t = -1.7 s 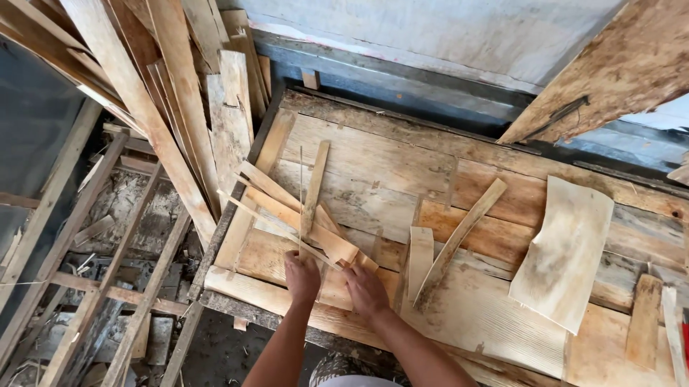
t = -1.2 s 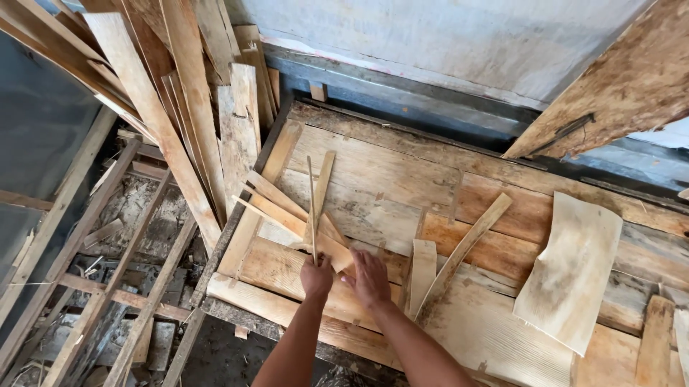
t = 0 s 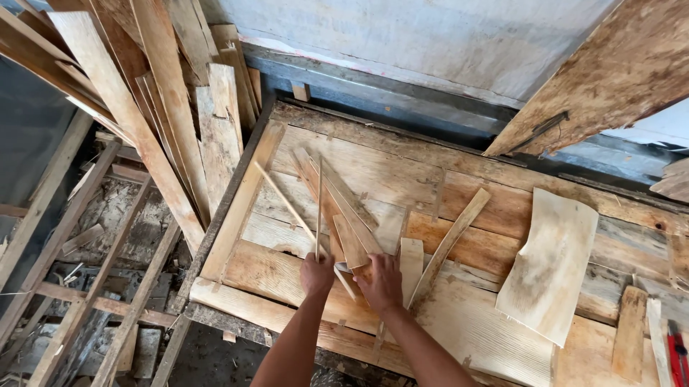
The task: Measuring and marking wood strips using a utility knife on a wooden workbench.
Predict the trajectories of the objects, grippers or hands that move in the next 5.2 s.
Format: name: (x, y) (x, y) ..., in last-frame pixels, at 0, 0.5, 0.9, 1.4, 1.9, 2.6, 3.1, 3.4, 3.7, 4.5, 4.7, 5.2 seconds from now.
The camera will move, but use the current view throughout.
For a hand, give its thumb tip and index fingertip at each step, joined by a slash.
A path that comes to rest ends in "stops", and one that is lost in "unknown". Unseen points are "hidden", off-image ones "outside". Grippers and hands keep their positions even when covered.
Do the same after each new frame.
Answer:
long wide orange-brown veneer strip: (335, 218) (336, 213) (334, 220) (356, 217) (385, 231) (410, 252) (411, 261) (421, 260) (425, 249) stops
thin pale wood stick: (320, 206) (311, 205) (313, 206) (340, 206) (369, 209) (392, 213) (389, 221) (404, 227) (403, 221) (406, 239) (409, 241) (406, 236)
thin pale wood stick: (305, 228) (321, 229) (330, 237) (358, 244) (395, 238) (436, 234) (436, 241) (448, 254) (450, 253) (444, 248) stops
short wide tan veneer piece: (351, 241) (355, 238) (356, 242) (379, 244) (414, 250) hidden hidden hidden hidden hidden hidden hidden
left hand: (333, 256)/(323, 261) (331, 248)/(329, 246) (340, 239)/(340, 242) (361, 244)/(362, 244) (382, 253)/(383, 255) (399, 253)/(400, 259) (400, 256)/(400, 262) (409, 266)/(409, 272) (412, 266)/(412, 269) (415, 272)/(415, 276) stops
right hand: (355, 276)/(370, 255) (360, 280)/(378, 245) (362, 292)/(378, 256) (382, 257)/(393, 244) (411, 248)/(420, 238) (412, 253)/(400, 253) (412, 255)/(402, 257) (424, 253)/(414, 255) (423, 270)/(413, 268) (431, 269)/(413, 272) (432, 270)/(412, 272) (423, 271)/(415, 269)

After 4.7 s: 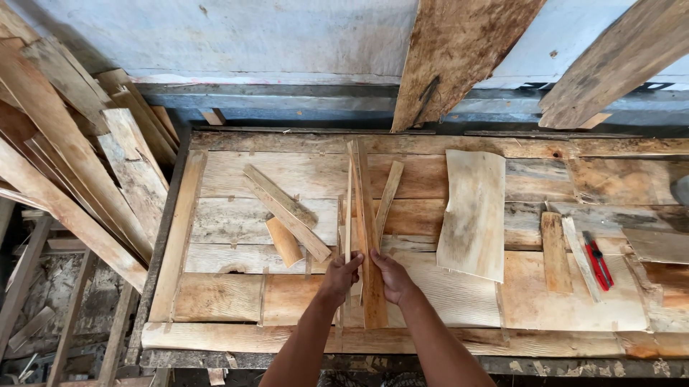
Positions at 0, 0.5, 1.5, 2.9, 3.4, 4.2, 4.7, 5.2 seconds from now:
long wide orange-brown veneer strip: (368, 236) (368, 232) (477, 258) (502, 280) (506, 278) (538, 246) (534, 242) (530, 242)
thin orange-brown wood strip: hidden hidden hidden (480, 263) (486, 263) (521, 253) hidden hidden
thin pale wood stick: (349, 228) (344, 225) (437, 249) (559, 216) (607, 199) (616, 185) stops
thin pale wood stick: (353, 219) (355, 217) (438, 254) (562, 219) (610, 202) (612, 188) stops
red utility knife: (598, 263) (598, 263) (598, 263) (598, 263) (598, 263) (639, 230) (585, 250) (565, 247)
left hand: (362, 254)/(363, 259) (357, 253)/(361, 260) (463, 286)/(464, 286) (533, 306)/(538, 290) (536, 303)/(533, 299) (559, 242)/(559, 238) (540, 254)/(538, 243) (534, 257)/(527, 243)
right hand: (374, 247)/(360, 255) (366, 251)/(360, 251) (501, 292)/(501, 274) (594, 268)/(593, 264) (638, 229)/(633, 221) (635, 233)/(639, 223) (603, 259)/(587, 239) (591, 256)/(565, 237)

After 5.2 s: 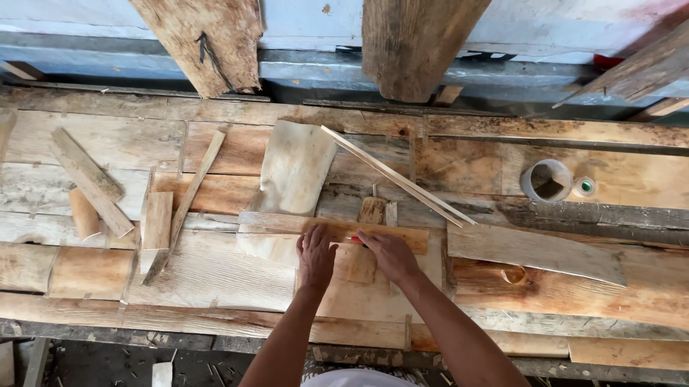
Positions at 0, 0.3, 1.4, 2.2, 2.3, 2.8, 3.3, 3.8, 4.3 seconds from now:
long wide orange-brown veneer strip: (334, 231) (335, 230) (332, 228) (339, 231) (326, 229) (309, 225) (310, 227) (307, 228) (292, 222)
thin orange-brown wood strip: hidden hidden hidden hidden hidden (300, 235) (301, 235) (299, 237) (286, 234)
red utility knife: (357, 240) (356, 240) (366, 239) (385, 244) (376, 243) (363, 241) (391, 246) (387, 246) (375, 242)
left hand: (335, 247)/(330, 233) (336, 243)/(333, 230) (346, 242)/(350, 229) (348, 244)/(350, 230) (348, 242)/(350, 227) (341, 245)/(346, 227) (338, 246)/(349, 227) (360, 246)/(367, 229) (355, 242)/(361, 228)
right hand: (381, 250)/(359, 229) (378, 248)/(358, 231) (388, 248)/(367, 231) (407, 253)/(388, 237) (399, 252)/(379, 236) (382, 251)/(366, 235) (409, 253)/(392, 239) (404, 257)/(390, 238) (393, 253)/(378, 235)

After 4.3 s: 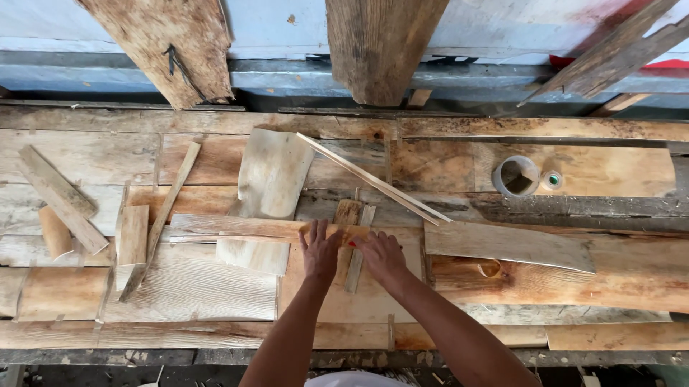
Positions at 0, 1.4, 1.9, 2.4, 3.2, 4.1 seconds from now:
red utility knife: (354, 244) (386, 245) (336, 242) (323, 243) (326, 242) (343, 246)
left hand: (335, 245)/(341, 231) (334, 246)/(342, 231) (312, 242)/(314, 230) (314, 244)/(311, 227) (313, 246)/(311, 228) (326, 247)/(331, 232)
right hand: (373, 254)/(357, 237) (404, 254)/(389, 238) (358, 251)/(340, 236) (341, 251)/(324, 237) (346, 251)/(330, 235) (362, 255)/(347, 239)

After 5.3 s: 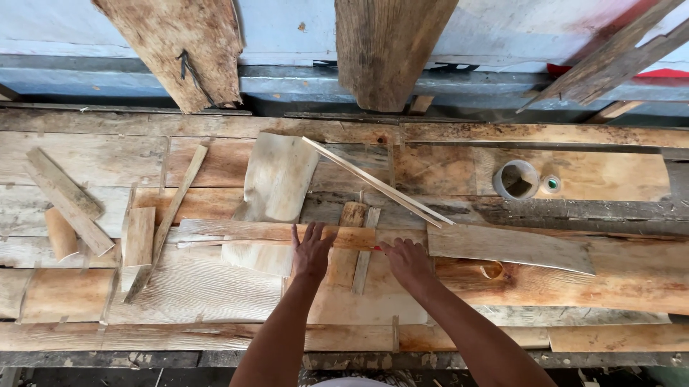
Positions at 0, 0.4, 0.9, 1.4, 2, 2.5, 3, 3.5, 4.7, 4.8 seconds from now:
long wide orange-brown veneer strip: (278, 233) (277, 234) (279, 235) (275, 229) (286, 229) (327, 214) (340, 218) (341, 210) (348, 209) (355, 201)
thin orange-brown wood strip: (272, 243) (272, 244) (274, 244) (269, 240) (280, 241) (317, 216) (328, 218) (331, 219) (344, 243) (348, 254)
red utility knife: (379, 247) (384, 244) (385, 241) (387, 253) (387, 260) (393, 255) stops
left hand: (320, 249)/(334, 233) (325, 244)/(333, 234) (335, 245)/(331, 221) (325, 243)/(328, 245) (319, 237)/(325, 241) (341, 248)/(346, 250) (348, 247)/(351, 250) (350, 246)/(350, 251) (352, 279)/(353, 281) (355, 288)/(355, 290)
right hand: (397, 255)/(382, 242) (403, 252)/(388, 239) (383, 250)/(387, 244) (389, 249)/(401, 237) (387, 243)/(393, 234) (358, 257)/(361, 259) (362, 258)/(360, 258) (361, 256)/(365, 255) (356, 252)/(360, 248) (355, 243)/(359, 241)

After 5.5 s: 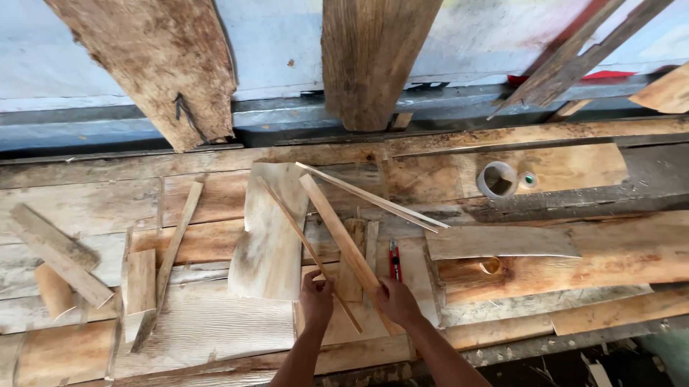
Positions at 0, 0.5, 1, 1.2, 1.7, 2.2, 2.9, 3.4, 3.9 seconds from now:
thin pale wood stick: (374, 196) (374, 196) (374, 196) (374, 196) (374, 196) (371, 194) (394, 189) (391, 198) (402, 207)
left hand: (331, 278)/(321, 273) (352, 267)/(350, 270) (438, 259)/(434, 262) (441, 256)/(436, 260) (432, 247)/(429, 250) (411, 233)/(410, 236) (422, 218)/(420, 218) (428, 221)/(426, 223) (453, 226)/(450, 230)
right hand: (375, 287)/(377, 284) (401, 273)/(407, 279) (464, 263)/(463, 266) (476, 262)/(476, 265) (455, 235)/(453, 231) (430, 221)/(429, 218) (457, 242)/(451, 250) (462, 240)/(461, 248) (487, 237)/(488, 243)

